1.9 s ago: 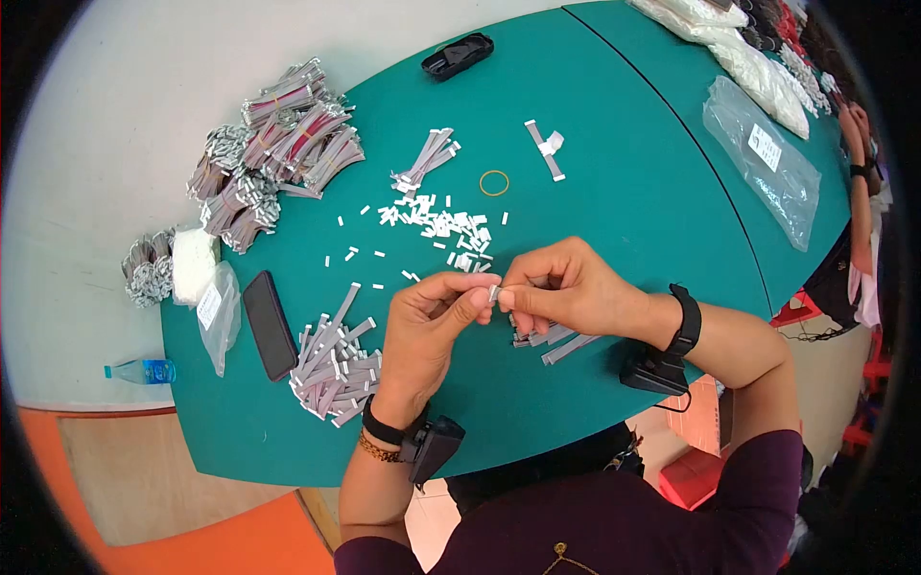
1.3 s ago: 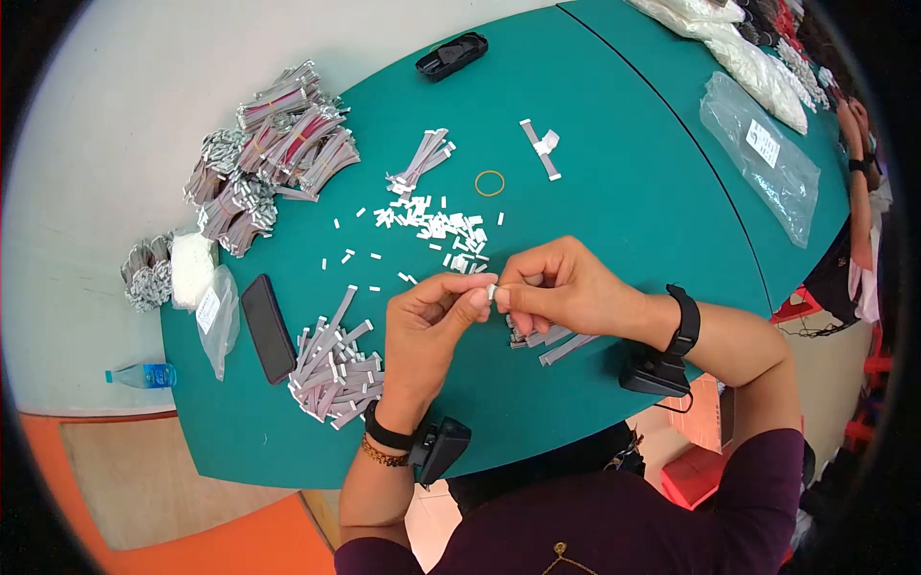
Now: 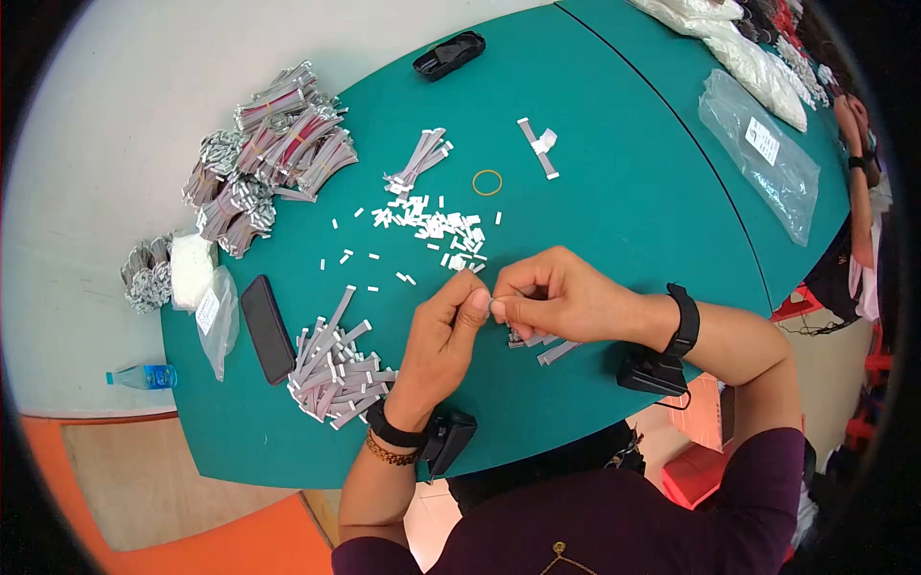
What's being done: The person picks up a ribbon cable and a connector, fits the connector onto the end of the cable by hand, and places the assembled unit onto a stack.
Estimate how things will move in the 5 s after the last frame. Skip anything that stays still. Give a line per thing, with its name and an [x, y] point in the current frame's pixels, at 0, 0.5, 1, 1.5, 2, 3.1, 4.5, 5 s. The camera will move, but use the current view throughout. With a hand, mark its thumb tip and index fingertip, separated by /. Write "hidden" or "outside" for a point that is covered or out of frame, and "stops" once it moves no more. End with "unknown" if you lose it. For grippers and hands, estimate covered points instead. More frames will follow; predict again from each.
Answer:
grey ribbon cable: [495, 300] [490, 297] [489, 295] [456, 262] [384, 263] hidden hidden hidden
left hand: [484, 291]/[482, 316] [477, 287]/[476, 316] [473, 282]/[470, 302] [409, 261]/[415, 281] [342, 275]/[352, 271] [375, 340]/[375, 330] [482, 303]/[482, 291] [481, 304]/[481, 290]
right hand: [499, 308]/[513, 327] [492, 305]/[507, 323] [492, 299]/[499, 317] [500, 257]/[494, 262] [512, 279]/[512, 276] [529, 302]/[535, 295] [543, 307]/[542, 297] [544, 306]/[542, 297]

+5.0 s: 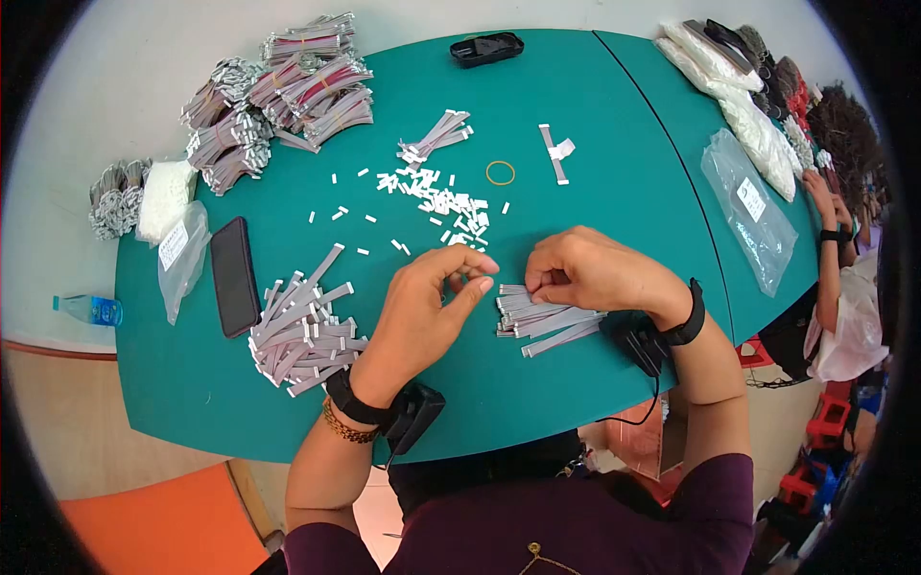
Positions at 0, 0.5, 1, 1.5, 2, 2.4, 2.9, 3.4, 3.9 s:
grey ribbon cable: hidden hidden hidden [524, 291] [520, 287] [513, 278] [506, 275] [499, 273] [507, 277]
right hand: [542, 298]/[542, 289] [543, 294]/[544, 289] [549, 292]/[540, 294] [541, 294]/[539, 289] [542, 286]/[540, 281] [523, 284]/[524, 287] [518, 302]/[519, 306] [507, 298]/[503, 308] [507, 283]/[503, 300]

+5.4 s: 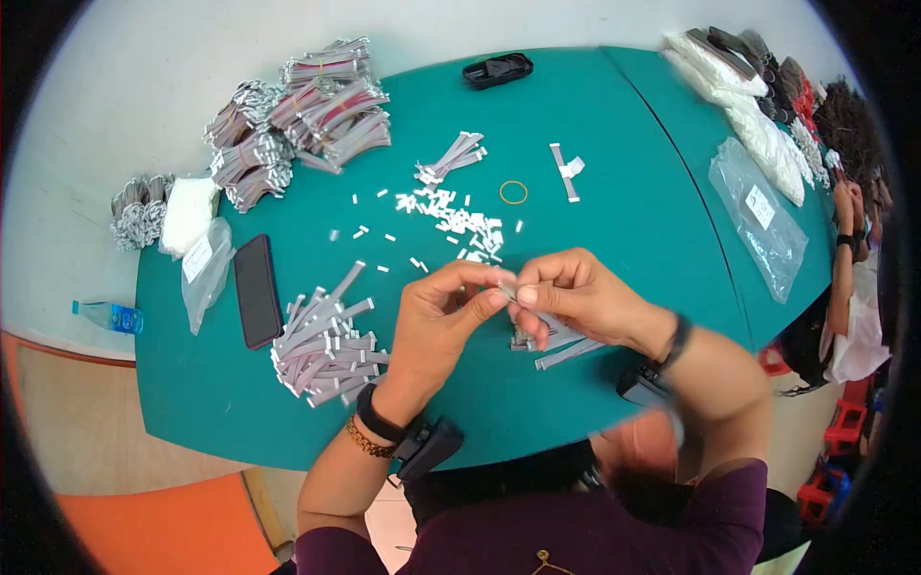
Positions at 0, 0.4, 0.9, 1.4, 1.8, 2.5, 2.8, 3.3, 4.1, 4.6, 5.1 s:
left hand: [506, 294]/[508, 279] [505, 292]/[504, 279] [505, 289]/[505, 283] [504, 288]/[504, 278] [503, 286]/[506, 277] [500, 283]/[504, 279] [507, 281]/[504, 282] [506, 280]/[505, 278] [508, 277]/[508, 274] stops
right hand: [524, 288]/[518, 314] [523, 284]/[517, 296] [521, 294]/[517, 303] [523, 290]/[517, 301] [525, 288]/[517, 299] [519, 284]/[510, 291] [524, 282]/[516, 292] stops

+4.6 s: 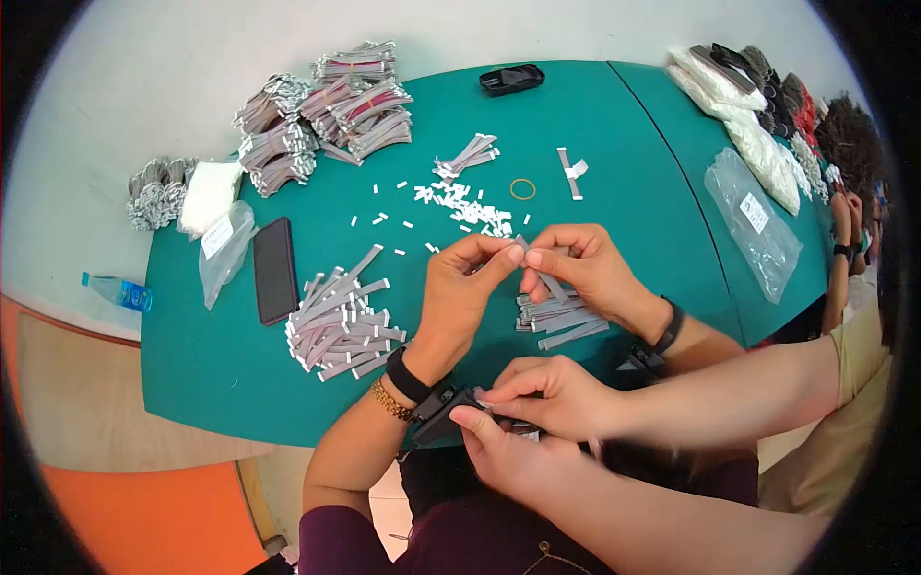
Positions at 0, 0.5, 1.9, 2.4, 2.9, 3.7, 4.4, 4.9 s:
grey ribbon cable: [550, 283] [549, 281] [540, 275] [535, 272] [537, 279] [531, 272] [552, 259] [553, 257]
left hand: [517, 250]/[517, 250] [517, 249]/[519, 248] [517, 258]/[518, 248] [514, 259]/[514, 250] [514, 261]/[515, 256] [513, 263]/[512, 261] [479, 279]/[480, 264] [492, 278]/[488, 269]

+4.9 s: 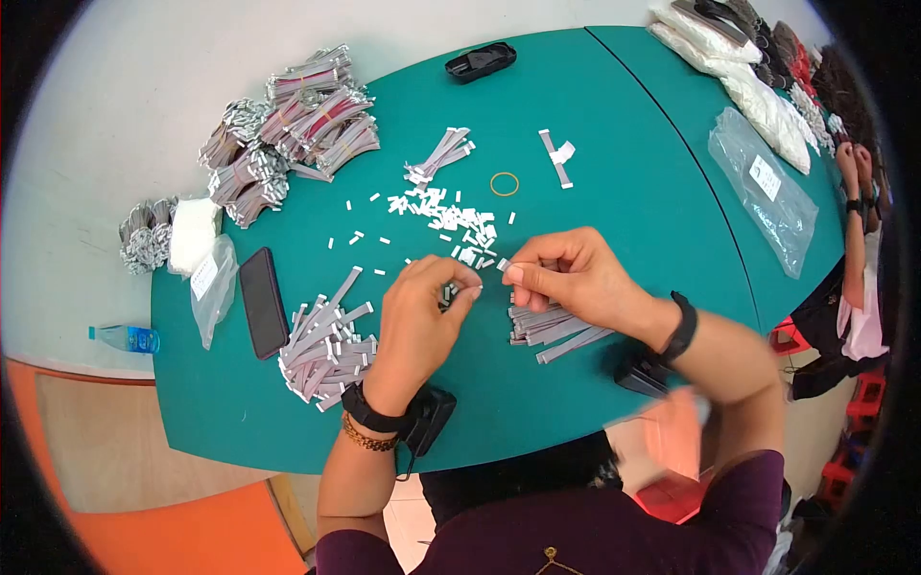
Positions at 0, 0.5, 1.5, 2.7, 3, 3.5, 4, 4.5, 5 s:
grey ribbon cable: [538, 267] [532, 278] [511, 290] [513, 289] [516, 289] [519, 288] [520, 286] [519, 287] [523, 298]
small white connector: [476, 287] [484, 272] [488, 280] [495, 286] [497, 286] stops
left hand: [474, 295]/[469, 285] [482, 280]/[480, 269] [483, 288]/[486, 269] [490, 293]/[493, 276] [491, 294]/[494, 277] [493, 297]/[496, 279] [495, 300]/[498, 279] [492, 283]/[486, 302] [500, 292]/[488, 316]
right hand: [514, 271]/[511, 286] [514, 271]/[508, 285] [510, 293]/[508, 305] [509, 292]/[513, 308] [509, 292]/[518, 310] [511, 292]/[527, 312] [511, 293]/[523, 313] [510, 296]/[520, 313] [507, 305]/[524, 326]

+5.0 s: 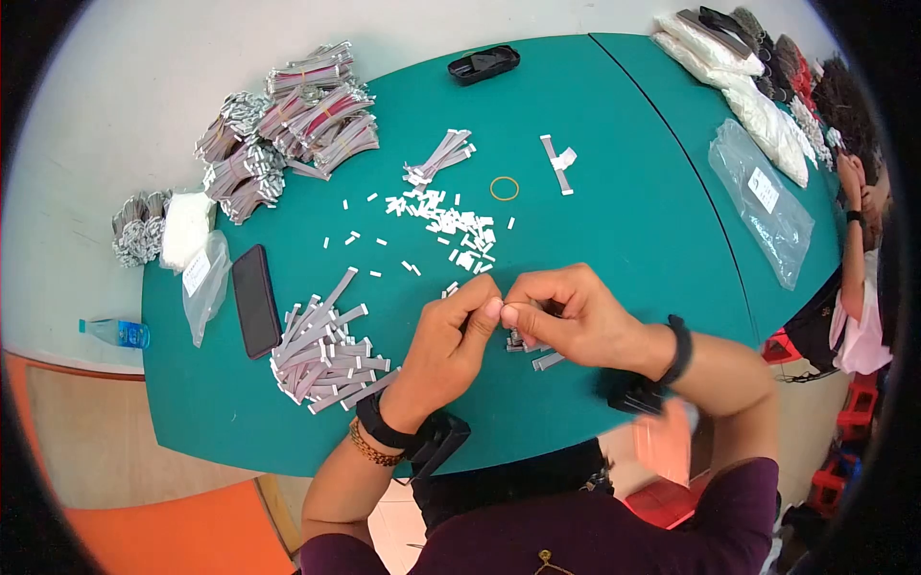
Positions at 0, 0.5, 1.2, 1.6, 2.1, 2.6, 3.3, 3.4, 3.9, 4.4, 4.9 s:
grey ribbon cable: [524, 305] [520, 300] [518, 300] [515, 302] [514, 304] [519, 281] [516, 289] [513, 290] [522, 262] [523, 263] [529, 300]
small white connector: [499, 299] [498, 302] [493, 298] [497, 299] [499, 301] [500, 278] [497, 291] [496, 292] [479, 275] [508, 299] [542, 335]
left hand: [501, 299]/[487, 322] [493, 289]/[497, 315] [488, 283]/[493, 314] [492, 285]/[491, 317] [495, 290]/[494, 320] [488, 286]/[493, 296] [497, 300]/[505, 278] [496, 302]/[504, 280] [485, 286]/[480, 270] [509, 303]/[494, 298] [494, 283]/[490, 264]
right hand: [508, 312]/[524, 333] [508, 306]/[524, 326] [505, 307]/[515, 325] [502, 310]/[505, 327] [504, 312]/[509, 335] [507, 291]/[514, 317] [510, 294]/[516, 321] [509, 298]/[514, 324] [521, 267]/[522, 278] [537, 228]/[531, 240] [517, 270]/[511, 291]

